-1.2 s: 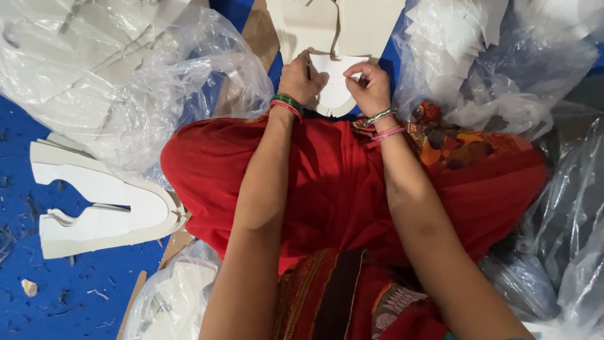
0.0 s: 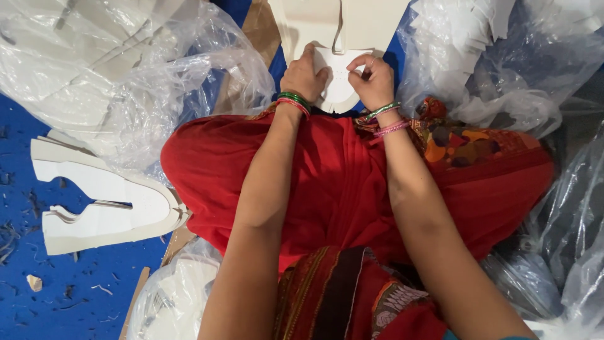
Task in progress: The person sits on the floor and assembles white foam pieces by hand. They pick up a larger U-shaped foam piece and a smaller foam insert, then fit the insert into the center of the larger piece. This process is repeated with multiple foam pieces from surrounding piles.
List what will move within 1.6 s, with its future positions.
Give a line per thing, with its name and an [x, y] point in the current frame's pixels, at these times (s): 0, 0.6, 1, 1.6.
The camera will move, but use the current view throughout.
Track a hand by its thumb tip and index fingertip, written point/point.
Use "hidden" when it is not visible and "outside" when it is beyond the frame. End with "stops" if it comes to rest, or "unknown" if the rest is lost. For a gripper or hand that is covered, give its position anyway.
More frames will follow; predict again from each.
small white foam insert: [340, 76] [340, 74] [336, 74] [327, 63]
left hand: [326, 71]/[310, 42] [327, 67]/[317, 38] [333, 78]/[334, 57] [243, 96]/[237, 102]
right hand: [351, 73]/[351, 69] [346, 73]/[354, 51] [345, 76]/[343, 47] [315, 88]/[319, 47]

